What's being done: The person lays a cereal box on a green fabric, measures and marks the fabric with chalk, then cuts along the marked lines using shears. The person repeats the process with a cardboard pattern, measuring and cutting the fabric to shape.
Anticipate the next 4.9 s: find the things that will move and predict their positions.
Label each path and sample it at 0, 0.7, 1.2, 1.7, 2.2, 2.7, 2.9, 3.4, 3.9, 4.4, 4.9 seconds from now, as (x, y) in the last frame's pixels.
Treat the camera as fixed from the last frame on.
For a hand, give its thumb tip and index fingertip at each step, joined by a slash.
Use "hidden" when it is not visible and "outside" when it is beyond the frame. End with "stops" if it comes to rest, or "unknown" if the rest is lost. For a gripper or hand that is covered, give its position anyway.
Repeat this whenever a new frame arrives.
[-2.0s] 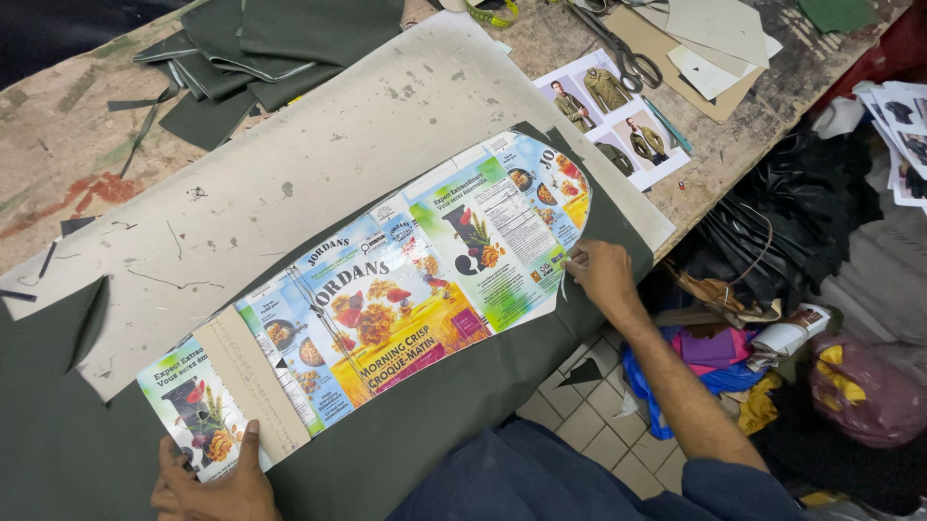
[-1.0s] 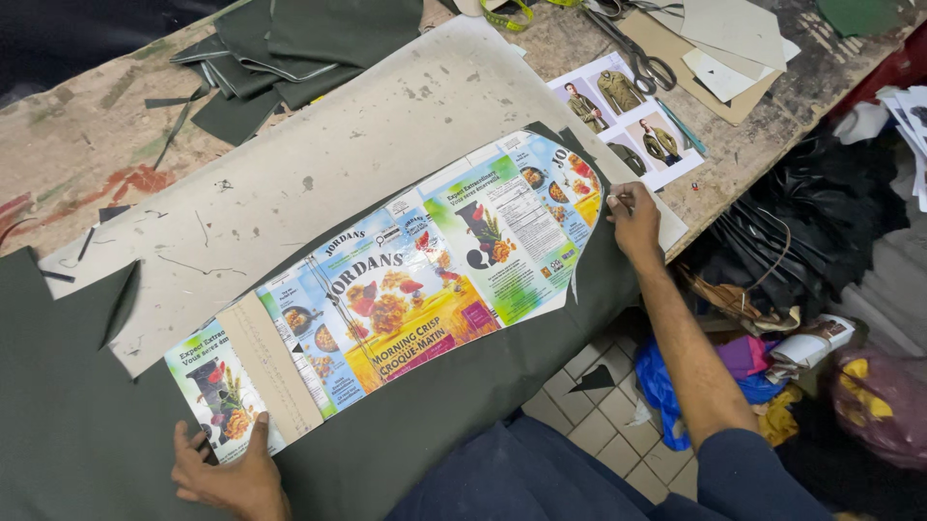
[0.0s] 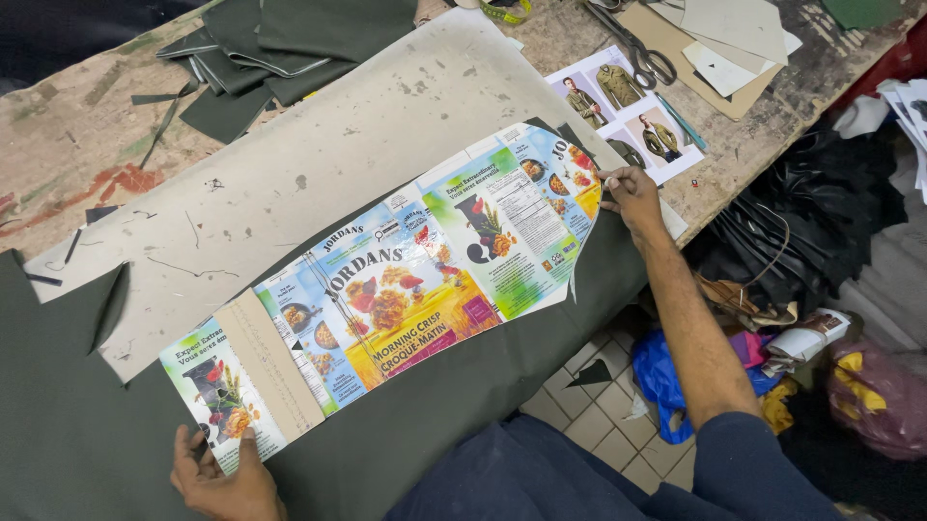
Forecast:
small piece of tailor's chalk: (616, 182) (603, 184) (605, 189) (605, 189) (606, 185) (591, 190) (589, 193) (588, 198) (567, 205) hidden hidden
left hand: (251, 434)/(185, 427) (238, 443)/(171, 438) (227, 439)/(161, 435) (234, 433)/(169, 428) (237, 432)/(175, 428) (217, 448)/(157, 440) (253, 438)/(222, 406) (227, 454)/(183, 438) (224, 448)/(186, 435) (231, 457)/(207, 432) (239, 452)/(213, 430)
right hand: (612, 179)/(611, 177) (601, 182)/(600, 179) (602, 186)/(603, 183) (606, 186)/(608, 183) (601, 181)/(601, 178) (586, 183)/(587, 180) (583, 186)/(583, 183) (583, 186)/(586, 184) (557, 206)/(562, 200) (260, 467)/(242, 465) (296, 451)/(267, 460)

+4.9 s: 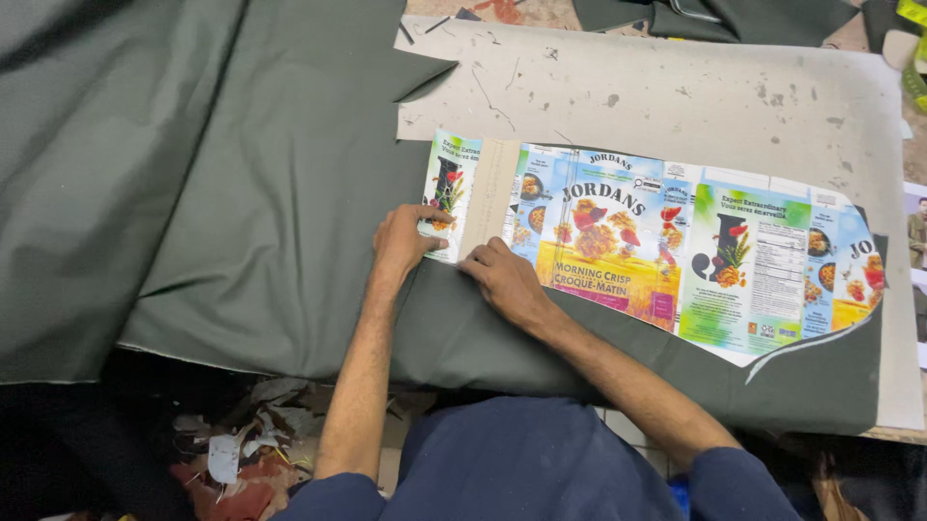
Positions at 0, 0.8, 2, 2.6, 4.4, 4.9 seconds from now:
cereal box sleeve pattern: (645, 242) (657, 253) (704, 252) (610, 208) (450, 32) (534, 84)
small piece of tailor's chalk: hidden hidden (596, 244) (449, 243) (721, 362) outside
left hand: (447, 246)/(447, 218) (440, 251)/(441, 220) (484, 257)/(477, 230) (495, 259)/(487, 249) (362, 86)/(319, 63) (662, 322)/(632, 259)
right hand: (480, 279)/(463, 266) (700, 358)/(696, 348) (583, 247)/(575, 232) (473, 237)/(450, 236) (723, 370)/(721, 353) outside

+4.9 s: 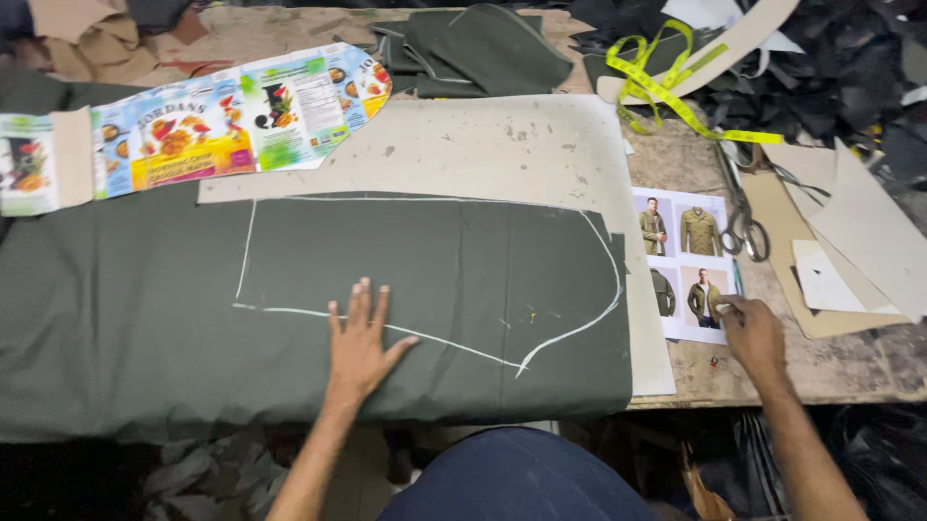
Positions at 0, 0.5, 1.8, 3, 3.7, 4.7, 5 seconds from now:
small piece of tailor's chalk: (720, 308) (746, 309) stops
teal utility knife: (739, 279) (739, 279) (496, 313) (224, 306) (347, 339) (517, 403) (571, 436)
left hand: (416, 337)/(381, 284) (662, 425)/(637, 352) (346, 331)/(288, 287) (237, 333)/(182, 259) (226, 326)/(213, 270) (203, 323)/(213, 290) (316, 338)/(297, 301)
right hand: (728, 312)/(723, 297) (683, 348)/(671, 328) (508, 320)/(487, 299) (236, 311)/(212, 307) (355, 345)/(343, 335) (541, 413)/(507, 394) (578, 453)/(571, 420)

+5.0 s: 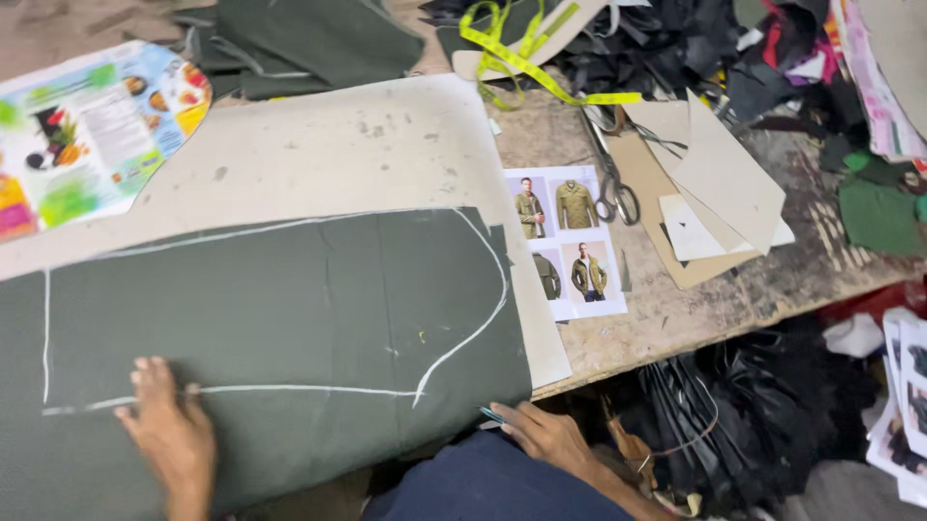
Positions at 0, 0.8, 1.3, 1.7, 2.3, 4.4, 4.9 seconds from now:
teal utility knife: (495, 417) (652, 302) (651, 292) (657, 288) (656, 286) (631, 343) (645, 292)
left hand: (192, 387)/(155, 351) (475, 292)/(447, 252) stops
right hand: (505, 430)/(493, 401) (653, 312)/(651, 286) (654, 299)/(651, 280) (656, 292)/(653, 274) (654, 291)/(652, 272) (634, 351)/(627, 336) (630, 297)/(629, 280)

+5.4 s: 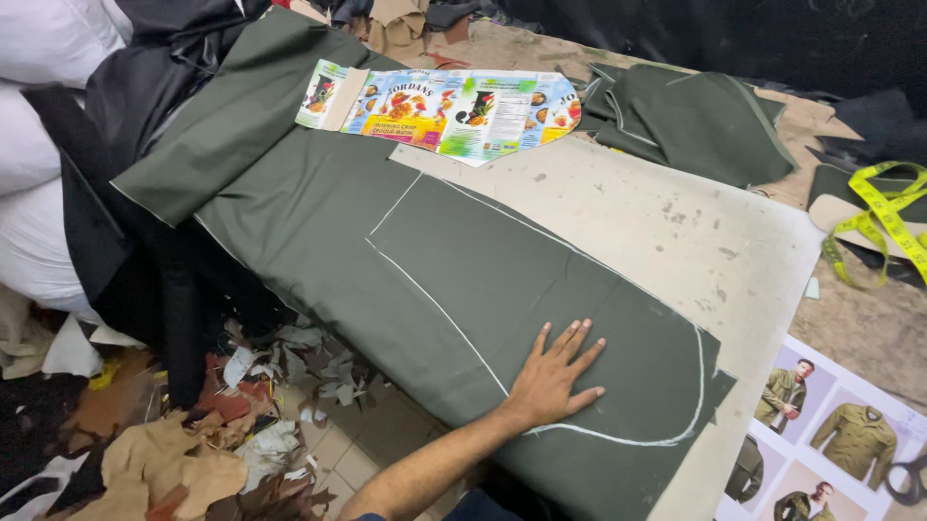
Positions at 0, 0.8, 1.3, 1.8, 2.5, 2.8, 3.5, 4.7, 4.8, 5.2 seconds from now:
cereal box sleeve pattern: (439, 111) (439, 111) (439, 111) (436, 86) (463, 222) (480, 255) (497, 282) (518, 302) stops
teal utility knife: hidden hidden hidden (656, 414) (581, 443) (668, 456) (715, 451) (726, 461) (725, 463) (725, 452)
left hand: (601, 391)/(602, 339) (285, 219)/(272, 200) (283, 221)/(266, 201) (407, 112)/(415, 121) (425, 245)/(421, 217) (460, 318)/(452, 283) (413, 282)/(402, 267) (391, 248)/(396, 232) stops

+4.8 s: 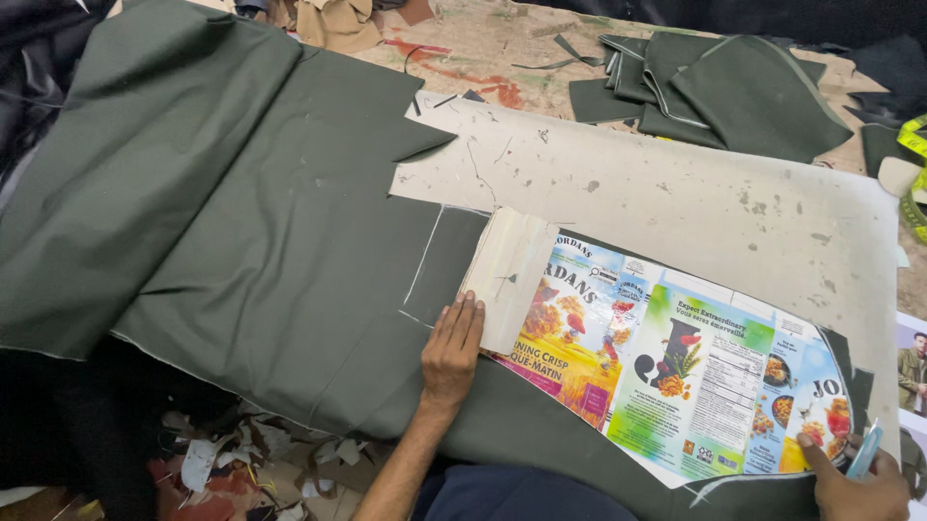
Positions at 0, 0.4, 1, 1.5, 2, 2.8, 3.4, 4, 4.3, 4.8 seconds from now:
cereal box sleeve pattern: (630, 347) (630, 343) (582, 315) (431, 192) (607, 296) (654, 293) (656, 310) stops
teal utility knife: (863, 453) (866, 445) (857, 428) outside stops
yellow measuring tape: (914, 166) (914, 166) (914, 166) (914, 166) (914, 166) outside outside outside outside (894, 272)
left hand: (476, 323)/(479, 303) (477, 322)/(481, 302) (424, 275)/(416, 264) (568, 266)/(581, 237) (741, 425)/(751, 374) (806, 468)/(822, 457) (796, 519)/(806, 504) (754, 515)/(761, 500) (726, 510)/(736, 498) (835, 470)/(841, 430)
right hand: (803, 442)/(849, 453) (804, 435)/(849, 445) (822, 425)/(859, 429) outside outside outside outside outside outside (837, 478)/(814, 467)

